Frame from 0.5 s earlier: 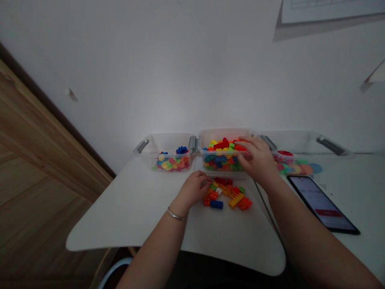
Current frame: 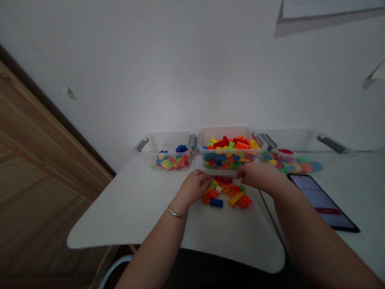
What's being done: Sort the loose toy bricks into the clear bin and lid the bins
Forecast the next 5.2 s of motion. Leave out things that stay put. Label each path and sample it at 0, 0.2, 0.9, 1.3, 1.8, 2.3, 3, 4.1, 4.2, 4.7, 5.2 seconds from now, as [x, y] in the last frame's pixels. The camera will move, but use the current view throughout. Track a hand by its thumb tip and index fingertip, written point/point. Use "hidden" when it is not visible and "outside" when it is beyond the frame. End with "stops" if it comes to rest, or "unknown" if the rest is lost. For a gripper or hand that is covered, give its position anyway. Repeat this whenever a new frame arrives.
small green brick: [242, 188] [242, 188] [240, 182] [265, 135] [247, 144] stops
red rectangular brick: [220, 180] [220, 180] [220, 180] [220, 180] [220, 180] [220, 178] [219, 171] [226, 143] [224, 142] hidden hidden
right hand: [246, 181]/[239, 179] [245, 185]/[240, 181] [245, 181]/[238, 179] [267, 142]/[265, 135] [259, 141]/[255, 139] [225, 179]/[222, 179] [229, 173]/[227, 174] [226, 160]/[225, 145] [229, 157]/[228, 145] [219, 169]/[213, 150] [222, 165]/[216, 150]

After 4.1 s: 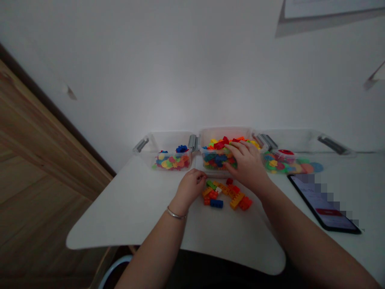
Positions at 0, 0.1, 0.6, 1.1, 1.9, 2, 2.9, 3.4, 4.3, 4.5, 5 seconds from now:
yellow brick: [223, 187] [223, 187] [223, 187] [223, 187] [220, 185] [220, 184] [221, 168] [215, 167] [232, 148] hidden hidden
yellow brick: [226, 191] [226, 191] [226, 191] [226, 191] hidden hidden [221, 177] [214, 175] [207, 171] [206, 170] [212, 175]
left hand: [204, 177]/[207, 178] [204, 177]/[207, 178] [204, 178]/[207, 179] [205, 178]/[208, 179] [205, 183]/[210, 181] [204, 183]/[209, 181] [204, 181]/[207, 179] [217, 179]/[217, 175] [210, 176]/[207, 172] [210, 175]/[208, 171] [216, 177]/[214, 173]
right hand: [226, 160]/[226, 145] [230, 158]/[228, 145] [220, 169]/[213, 150] [222, 166]/[216, 150] [220, 183]/[214, 183] [219, 183]/[214, 181] [227, 170]/[223, 165] [219, 171]/[217, 166] [231, 153]/[230, 150] [229, 158]/[226, 147] [218, 176]/[212, 172]

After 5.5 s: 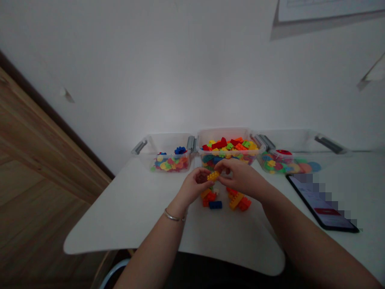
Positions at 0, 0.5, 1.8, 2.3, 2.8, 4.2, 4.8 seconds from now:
yellow brick: [213, 176] [255, 139] [250, 141] stops
long green brick: [209, 186] [209, 186] [209, 186] [211, 178] [222, 163] [230, 147] [230, 147]
left hand: [216, 183]/[210, 175] [207, 177]/[208, 175] [201, 185]/[208, 181] [204, 180]/[207, 175] [207, 177]/[210, 174] [205, 179]/[209, 178] [203, 182]/[208, 180]
right hand: [221, 175]/[217, 171] [255, 143]/[260, 141] [218, 185]/[216, 184] [217, 182]/[214, 177] [231, 167]/[227, 162] [237, 158]/[232, 156] [233, 182]/[229, 183]

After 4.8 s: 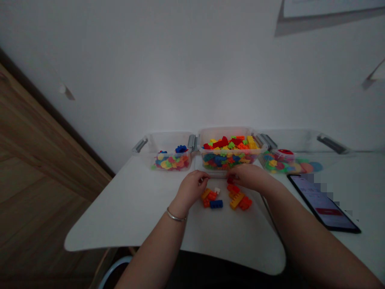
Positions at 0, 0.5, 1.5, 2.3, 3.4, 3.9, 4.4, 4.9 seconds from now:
small red brick: [230, 180] [233, 175] [253, 135] hidden hidden hidden hidden hidden
orange brick: [232, 188] [232, 188] [232, 188] [229, 190] [249, 141] [242, 142] hidden hidden
right hand: [234, 181]/[230, 182] [235, 179]/[232, 180] [254, 143]/[251, 137] [230, 187]/[227, 182] [249, 146]/[250, 145] [239, 151]/[236, 141] [221, 188]/[215, 188] [221, 188]/[216, 187]

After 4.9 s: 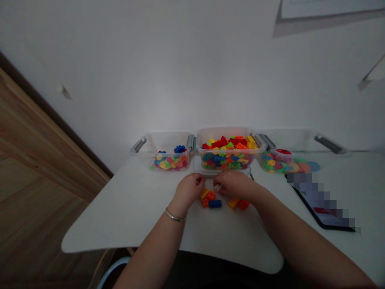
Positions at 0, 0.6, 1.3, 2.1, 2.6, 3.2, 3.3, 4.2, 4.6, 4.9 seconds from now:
small white brick: [217, 188] [244, 143] [233, 145] stops
small orange brick: [234, 185] [234, 185] [234, 185] [234, 185] [233, 181] [236, 149] [239, 147] stops
right hand: [219, 188]/[215, 187] [243, 146]/[244, 140] [233, 156]/[232, 149] [237, 172]/[230, 172] [237, 182]/[234, 182] [236, 152]/[235, 148] [238, 150]/[238, 146] [235, 154]/[234, 139] [219, 187]/[212, 189] [214, 193]/[212, 197]

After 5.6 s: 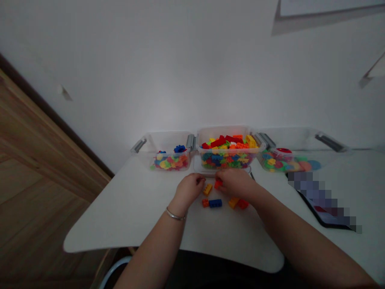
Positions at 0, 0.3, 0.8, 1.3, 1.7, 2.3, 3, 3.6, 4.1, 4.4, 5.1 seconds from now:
orange brick: [218, 184] [230, 161] [238, 143] [224, 141] stops
small yellow brick: [231, 191] [231, 191] [231, 191] [231, 191] [231, 191] [228, 184] [243, 142] [232, 148] hidden hidden hidden
right hand: [220, 183]/[219, 181] [235, 163]/[233, 158] [242, 147]/[241, 146] [229, 157]/[230, 142] [230, 162]/[228, 160] [231, 187]/[229, 185] [242, 146]/[244, 140] [234, 153]/[231, 149] [233, 154]/[231, 146] [224, 163]/[220, 163] [215, 184]/[214, 184]

